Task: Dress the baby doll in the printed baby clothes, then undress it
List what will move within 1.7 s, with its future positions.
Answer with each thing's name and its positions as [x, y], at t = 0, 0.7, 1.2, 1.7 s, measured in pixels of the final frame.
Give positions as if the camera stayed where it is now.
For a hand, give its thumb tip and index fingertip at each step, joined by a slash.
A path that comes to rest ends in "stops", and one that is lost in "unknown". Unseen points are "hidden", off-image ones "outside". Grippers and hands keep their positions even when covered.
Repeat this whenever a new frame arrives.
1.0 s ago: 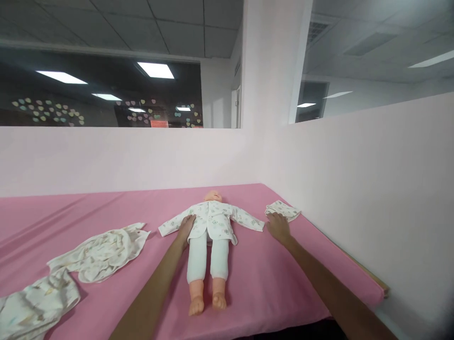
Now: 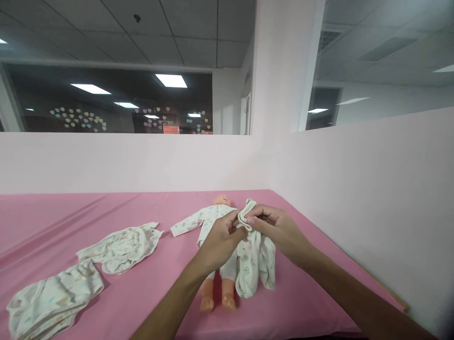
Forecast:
printed baby pants: [253, 253] [250, 261] [249, 297] [247, 307]
left hand: [252, 225]/[257, 214] [212, 214]/[217, 221] [237, 226]/[239, 234] [235, 268]/[231, 269]
right hand: [249, 217]/[246, 220] [269, 213]/[265, 209] [244, 243]/[243, 243] [242, 276]/[243, 268]

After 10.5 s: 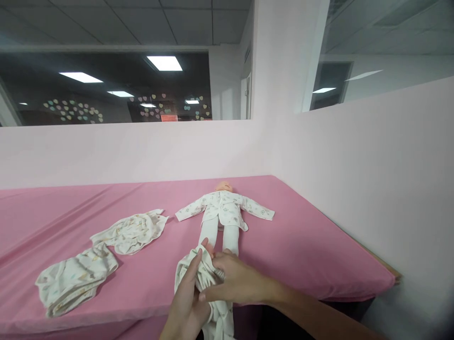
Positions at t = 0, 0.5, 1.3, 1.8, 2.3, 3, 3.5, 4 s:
printed baby pants: [208, 285] [214, 276] [216, 271] [216, 273] [231, 267] [227, 245] [232, 242] [236, 244]
left hand: [206, 249]/[209, 241] [209, 257]/[211, 244] [209, 261]/[206, 252] [200, 248]/[192, 236] [192, 249]/[183, 239] [204, 270]/[202, 262] [234, 234]/[233, 228] [224, 233]/[231, 228]

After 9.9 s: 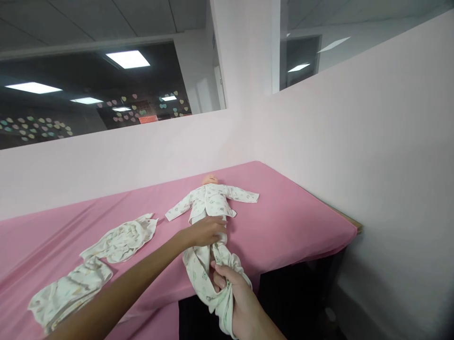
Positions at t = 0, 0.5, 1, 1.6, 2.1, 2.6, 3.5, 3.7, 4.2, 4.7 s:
printed baby pants: [215, 278] [216, 276] [218, 274] [226, 253] [221, 250] [224, 246] [217, 240] [215, 241] [211, 236] [215, 237]
left hand: [218, 237]/[227, 239] [220, 237]/[230, 235] [226, 234]/[234, 227] [228, 231]/[230, 235] [230, 262]/[235, 242] [221, 242]/[228, 239] [206, 249]/[206, 230] [196, 246]/[196, 241] [188, 205]/[190, 214] [193, 212]/[194, 214]

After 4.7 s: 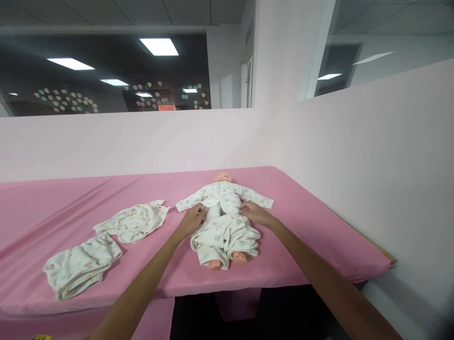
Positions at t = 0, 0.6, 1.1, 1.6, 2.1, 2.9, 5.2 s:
printed baby pants: [224, 238] [224, 238] [224, 238] [224, 238] [226, 234] [230, 227] [223, 217]
left hand: [208, 209]/[207, 211] [204, 200]/[206, 200] [205, 197]/[206, 199] [204, 206]/[207, 206] [208, 222]/[206, 224] [208, 208]/[204, 215] unknown
right hand: [240, 212]/[239, 213] [241, 189]/[238, 191] [242, 198]/[242, 201] [243, 201]/[242, 205] [239, 210]/[240, 211] [238, 199]/[249, 203] [234, 203]/[227, 203]

